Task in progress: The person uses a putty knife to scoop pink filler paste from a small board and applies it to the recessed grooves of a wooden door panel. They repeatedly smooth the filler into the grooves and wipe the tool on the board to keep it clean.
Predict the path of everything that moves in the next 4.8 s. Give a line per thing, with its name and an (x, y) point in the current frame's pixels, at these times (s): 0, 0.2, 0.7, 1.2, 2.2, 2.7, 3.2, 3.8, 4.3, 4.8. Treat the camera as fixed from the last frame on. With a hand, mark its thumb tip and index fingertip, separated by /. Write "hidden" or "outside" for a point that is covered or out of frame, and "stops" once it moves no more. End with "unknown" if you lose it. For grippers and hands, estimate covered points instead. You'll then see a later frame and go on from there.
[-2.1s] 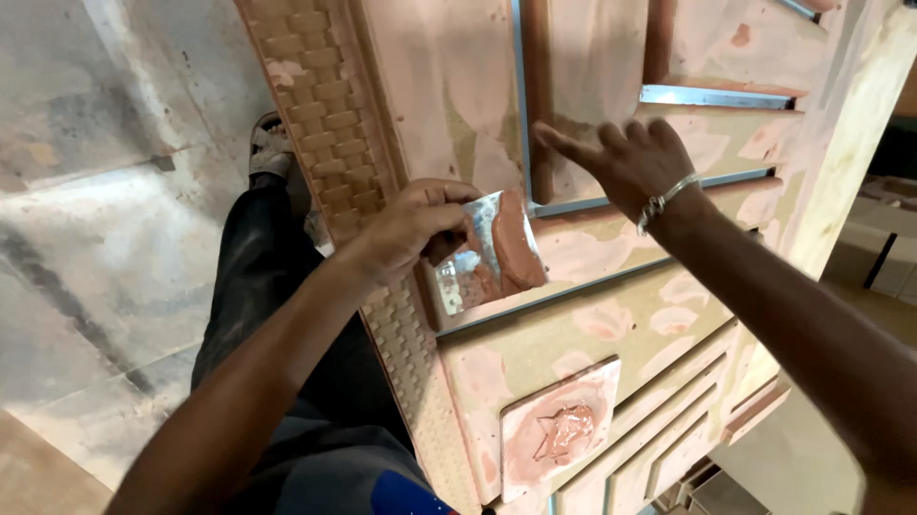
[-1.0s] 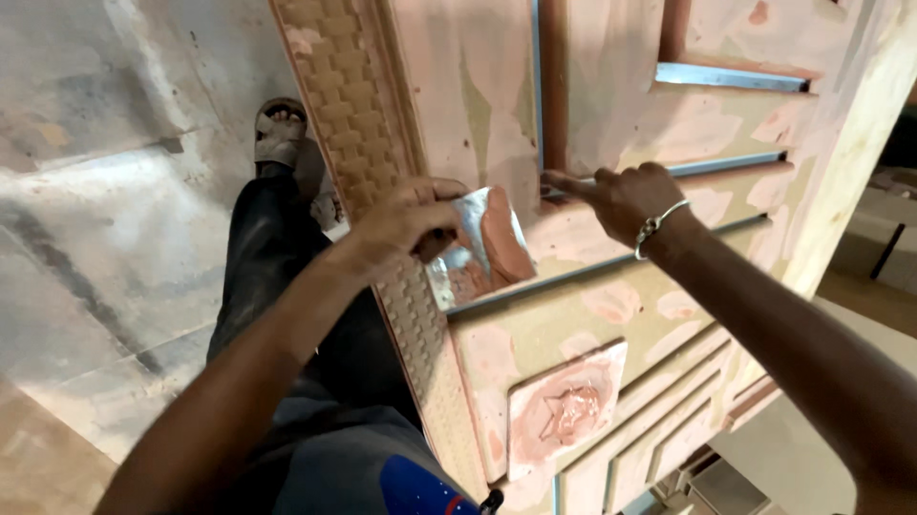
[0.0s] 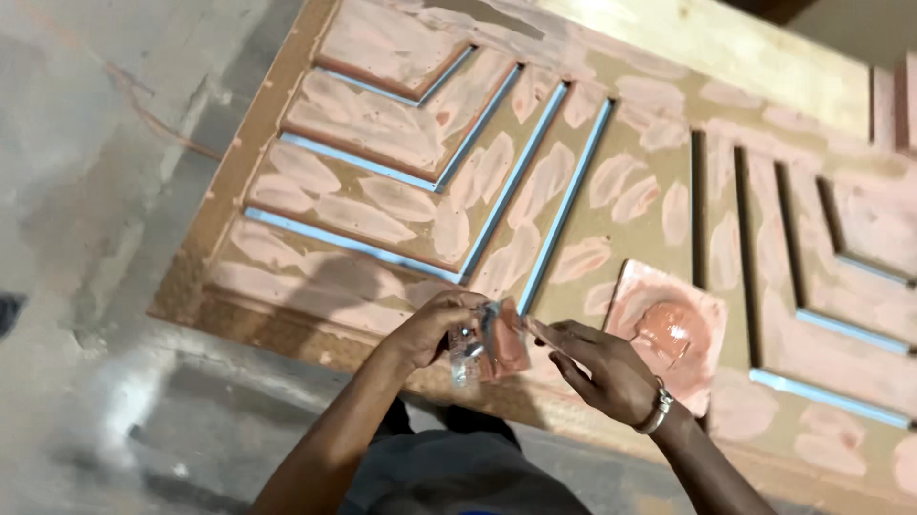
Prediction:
flat metal putty scraper: (489, 342) (478, 315) (495, 171) (486, 147) (468, 140) (458, 144) (458, 135) (436, 161) (460, 228) (454, 197)
left hand: (474, 322)/(494, 315) (468, 291)/(480, 289) (482, 153)/(493, 154) (480, 126)/(494, 126) (463, 124)/(478, 124) (456, 125)/(469, 129) (453, 122)/(466, 125) (431, 146)/(443, 151) (464, 209)/(480, 213) (448, 183)/(456, 185)
right hand: (558, 364)/(530, 321) (533, 342)/(511, 305) (555, 160)/(549, 150) (538, 92)/(548, 88) (501, 102)/(515, 97) (515, 79)/(523, 82) (502, 141)/(520, 150) (466, 192)/(497, 188) (511, 265)/(513, 212) (510, 235)/(523, 198)

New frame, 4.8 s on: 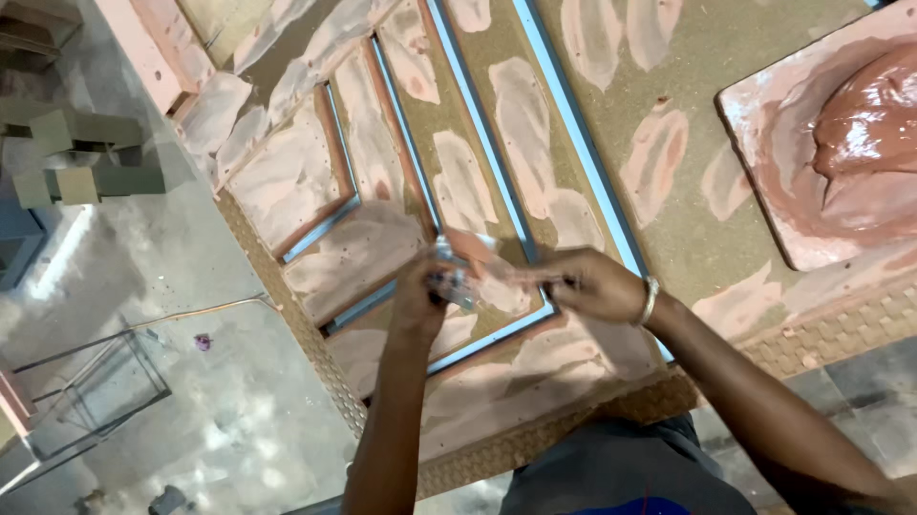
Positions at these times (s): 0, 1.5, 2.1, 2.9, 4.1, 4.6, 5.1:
flat metal putty scraper: (461, 267) (456, 320) (507, 364) (448, 305) (456, 357) (474, 341) (503, 348)
left hand: (443, 265)/(451, 254) (436, 311)/(447, 303) (494, 331)/(507, 332) (432, 295)/(444, 283) (436, 348)/(447, 352) (455, 335)/(464, 333) (487, 332)/(496, 332)
right hand: (540, 285)/(509, 248) (529, 300)/(525, 243) (570, 348)/(526, 321) (488, 257)/(513, 205) (521, 310)/(537, 265) (503, 317)/(539, 270) (559, 385)/(527, 359)

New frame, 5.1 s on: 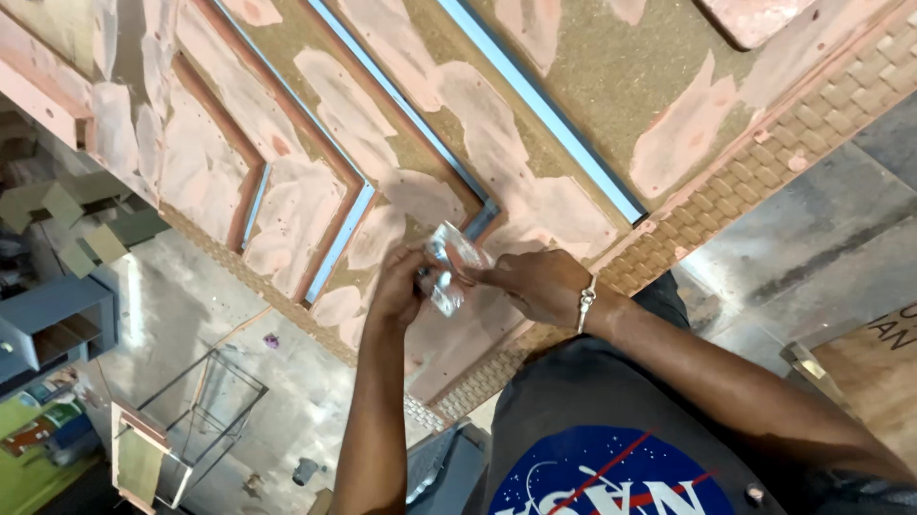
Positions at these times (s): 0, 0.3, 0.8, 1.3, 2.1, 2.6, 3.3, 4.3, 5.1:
flat metal putty scraper: (451, 266) (414, 259) (421, 268) (417, 266) (443, 301) (486, 396) (440, 350) (476, 424) (725, 481)
left hand: (430, 255)/(438, 252) (394, 259)/(398, 253) (400, 270)/(410, 256) (395, 270)/(407, 253) (418, 294)/(430, 278) (459, 377)/(472, 359) (415, 354)/(418, 331) (452, 409)/(465, 396) (689, 460)/(727, 450)
right hand: (506, 286)/(462, 271) (479, 238)/(466, 198) (474, 256)/(491, 200) (460, 253)/(482, 187) (484, 306)/(453, 244) (501, 482)/(437, 452) (476, 223)/(480, 180) (514, 440)/(464, 431) (809, 488)/(757, 456)

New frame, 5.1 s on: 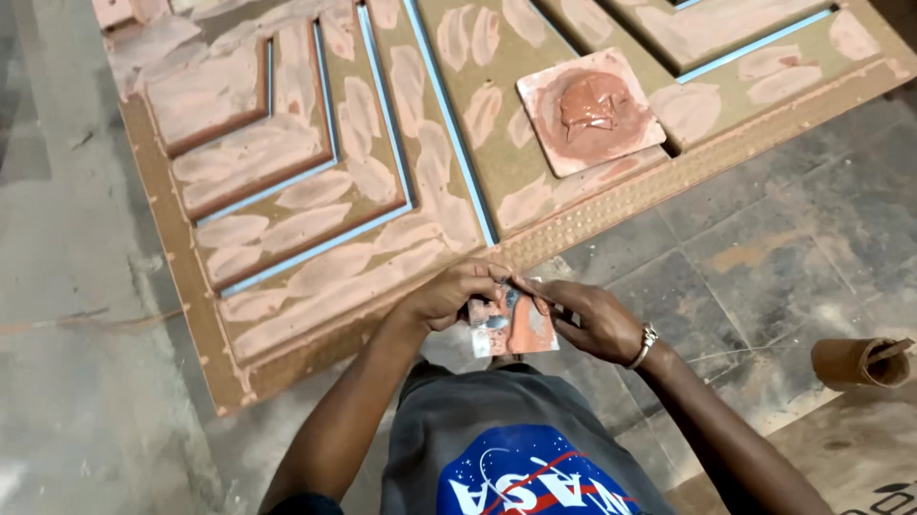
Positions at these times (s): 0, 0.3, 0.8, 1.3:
flat metal putty scraper: (513, 319) (524, 328) (537, 286) (527, 216)
left hand: (498, 293)/(519, 292) (509, 315)/(526, 306) (525, 265)/(542, 258) (517, 193)/(535, 190)
right hand: (555, 321)/(534, 290) (576, 369)/(537, 336) (597, 301)/(569, 264) (596, 224)/(569, 181)

